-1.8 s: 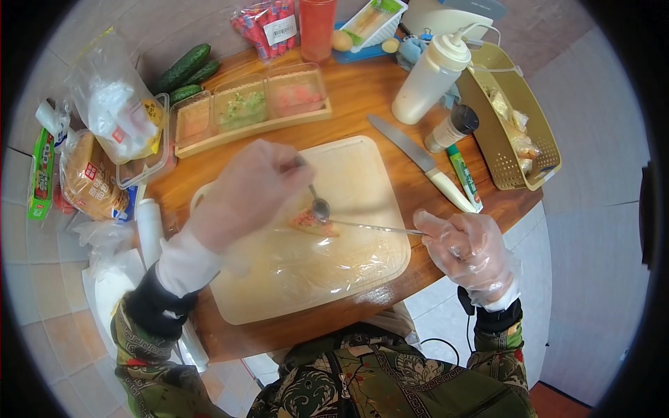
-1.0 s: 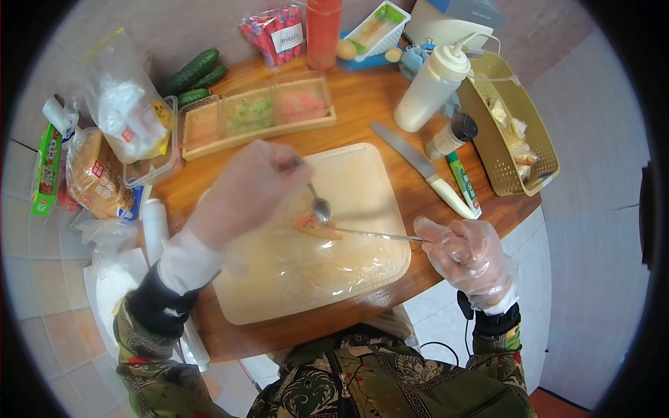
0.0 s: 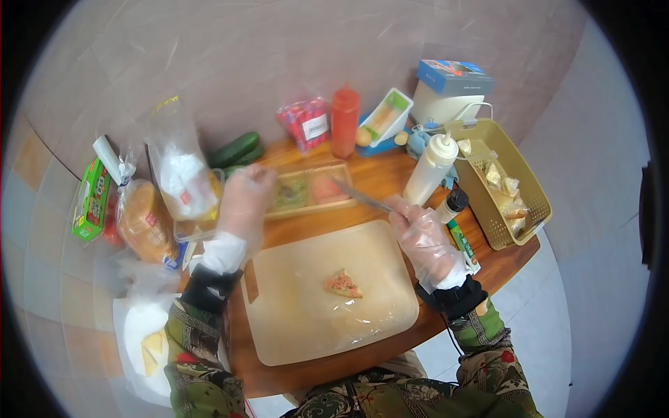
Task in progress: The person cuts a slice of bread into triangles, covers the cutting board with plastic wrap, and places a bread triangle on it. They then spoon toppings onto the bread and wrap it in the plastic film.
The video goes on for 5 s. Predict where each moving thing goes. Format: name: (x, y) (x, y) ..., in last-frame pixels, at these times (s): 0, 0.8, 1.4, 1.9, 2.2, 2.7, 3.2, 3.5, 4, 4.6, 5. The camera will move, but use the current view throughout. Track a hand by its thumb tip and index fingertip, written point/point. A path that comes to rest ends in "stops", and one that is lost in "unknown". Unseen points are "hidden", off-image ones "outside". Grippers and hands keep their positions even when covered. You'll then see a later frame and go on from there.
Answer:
small metal spoon: (274, 186) (282, 195) (278, 206) stops
all-metal table knife: (380, 206) (372, 199) (399, 244) (445, 230) (470, 218) (490, 210) (458, 234) (433, 245) (414, 259) (410, 262) (403, 268)
white squeeze bottle cap: (443, 146) (443, 146) (443, 146) (443, 146) (443, 146) (446, 133) (374, 164) (351, 190) (327, 215) (328, 224) (330, 229)
left hand: (272, 173)/(272, 179) (278, 197)/(278, 188) (273, 217)/(273, 199) (396, 171)/(388, 153) (444, 161)/(431, 132) (455, 150)/(445, 141) (359, 142)/(384, 159) (332, 173)/(366, 185) (305, 201)/(346, 201) (307, 212)/(344, 211) (303, 211)/(345, 215)
right hand: (396, 213)/(388, 202) (383, 205)/(379, 199) (408, 258)/(404, 243) (457, 256)/(450, 241) (482, 250)/(476, 235) (500, 243)/(494, 229) (479, 263)/(475, 240) (458, 274)/(458, 250) (448, 284)/(441, 261) (436, 285)/(434, 262) (431, 289)/(426, 270)

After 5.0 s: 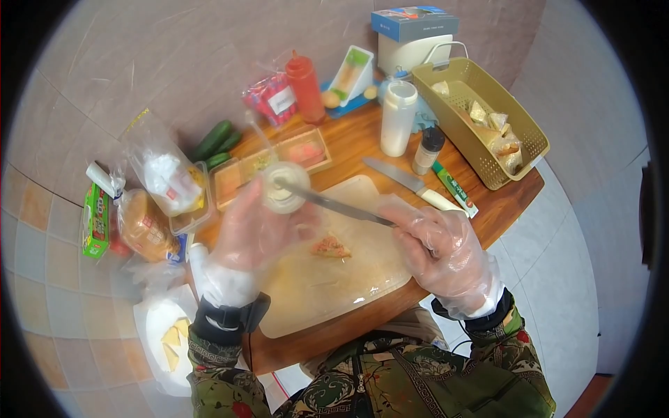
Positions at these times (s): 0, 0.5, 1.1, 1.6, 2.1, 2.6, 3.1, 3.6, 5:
all-metal table knife: (361, 214) (367, 232) (383, 247) (379, 244) (381, 244) (388, 241) (387, 242) (384, 243) (379, 202)
white squeeze bottle cap: (283, 188) (264, 189) (279, 230) (282, 232) (283, 233) (283, 232) (283, 233) (282, 234) (283, 205)
left hand: (251, 176)/(299, 172) (237, 183)/(280, 180) (263, 228)/(282, 223) (263, 227)/(286, 232) (263, 228)/(287, 231) (263, 227)/(288, 231) (266, 227)/(288, 231) (266, 226)/(289, 230) (270, 205)/(290, 205)
right hand: (400, 234)/(385, 212) (414, 252)/(398, 233) (417, 261)/(424, 261) (417, 258)/(399, 247) (420, 259)/(401, 250) (424, 258)/(415, 253) (420, 256)/(407, 248) (417, 261)/(413, 257) (395, 226)/(389, 203)

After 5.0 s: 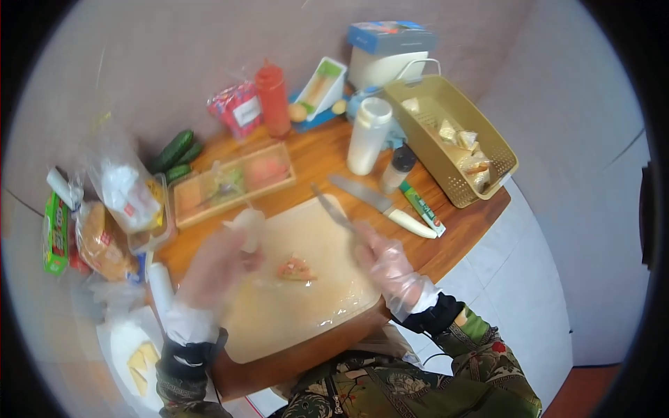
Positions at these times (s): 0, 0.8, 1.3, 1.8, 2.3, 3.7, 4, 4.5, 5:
all-metal table knife: (345, 223) (323, 217) stops
white squeeze bottle cap: (247, 228) (378, 98) (376, 106) stops
seasoning shaker with black lid: (397, 168) (397, 168) (397, 168) (399, 170) (342, 254) (310, 258) (305, 261) (310, 258) (310, 264)
left hand: (233, 228)/(254, 228) (393, 113)/(372, 103) (392, 120)/(366, 101) (322, 169)/(293, 136) (255, 295)/(246, 278) (263, 309)/(259, 291) stops
right hand: (362, 248)/(356, 224) (391, 259)/(386, 242) (414, 217)/(417, 197) (386, 180)/(398, 161) (345, 270)/(327, 231) (318, 276)/(299, 248) (314, 278)/(295, 247) (316, 277)/(301, 249) (320, 278)/(305, 251)

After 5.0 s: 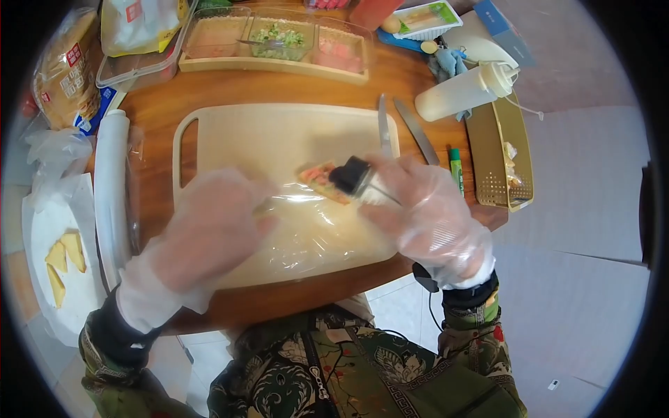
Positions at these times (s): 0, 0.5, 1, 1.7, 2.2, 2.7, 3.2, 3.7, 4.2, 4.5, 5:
seasoning shaker with black lid: (369, 186) (369, 193) (403, 187) (468, 138) stops
left hand: (266, 221)/(265, 192) (265, 226)/(263, 196) (269, 231)/(268, 201) (291, 244)/(294, 208) (297, 249)/(297, 221) (291, 269)/(297, 237) (291, 272)/(296, 237) stops
right hand: (376, 209)/(374, 167) (374, 218)/(375, 170) (398, 211)/(408, 158) (464, 137)/(469, 131) (447, 210)/(446, 197) (366, 230)/(355, 209) (367, 231)/(357, 221) (364, 217)/(373, 205) (343, 211)/(364, 208) (348, 208)/(360, 205) (363, 207)/(370, 204)

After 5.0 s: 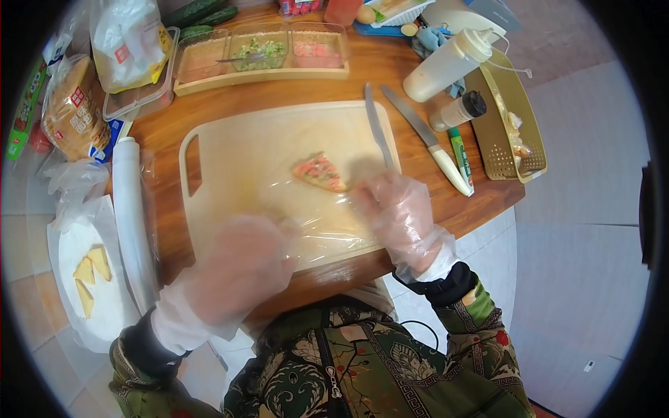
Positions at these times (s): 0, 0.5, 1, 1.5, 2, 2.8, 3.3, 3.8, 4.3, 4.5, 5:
plain bread triangle: (99, 262) (99, 262) (99, 262) (99, 262) (99, 262) (99, 262) (99, 262) (101, 262) (103, 262) (109, 259) (100, 235)
left hand: (290, 263)/(294, 233) (287, 266)/(294, 236) (290, 264)/(294, 234) (289, 266)/(294, 236) (290, 268)/(298, 237) (258, 287)/(259, 246) (170, 283)/(163, 238) (90, 259)/(87, 229) (96, 274)/(91, 247) (100, 271)/(98, 247) (100, 257)/(100, 238)
right hand: (359, 193)/(365, 190) (349, 194)/(357, 188) (359, 188)/(368, 187) (352, 189)/(360, 189) (373, 179)/(378, 181) outside unknown

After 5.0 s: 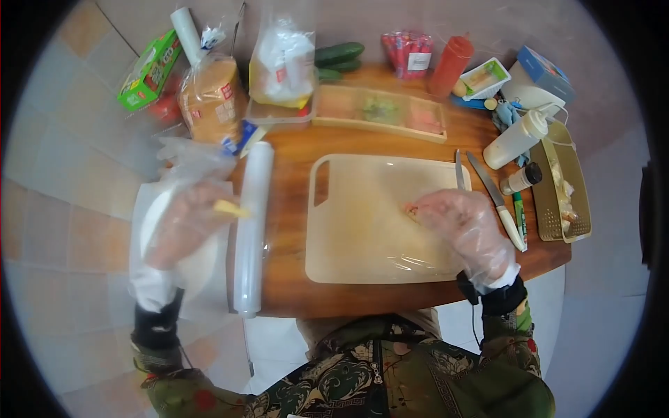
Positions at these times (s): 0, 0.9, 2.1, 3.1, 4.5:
plain bread triangle: (230, 209) (459, 208) (429, 209) (422, 213) (419, 216)
left hand: (225, 226)/(230, 211) (439, 208)/(437, 175) (409, 179)/(405, 174) (406, 199)/(402, 190) (407, 212)/(401, 201)
right hand: (424, 213)/(420, 206) (486, 219)/(471, 200) (441, 201)/(436, 198) (430, 205)/(427, 203) (438, 228)/(436, 211)

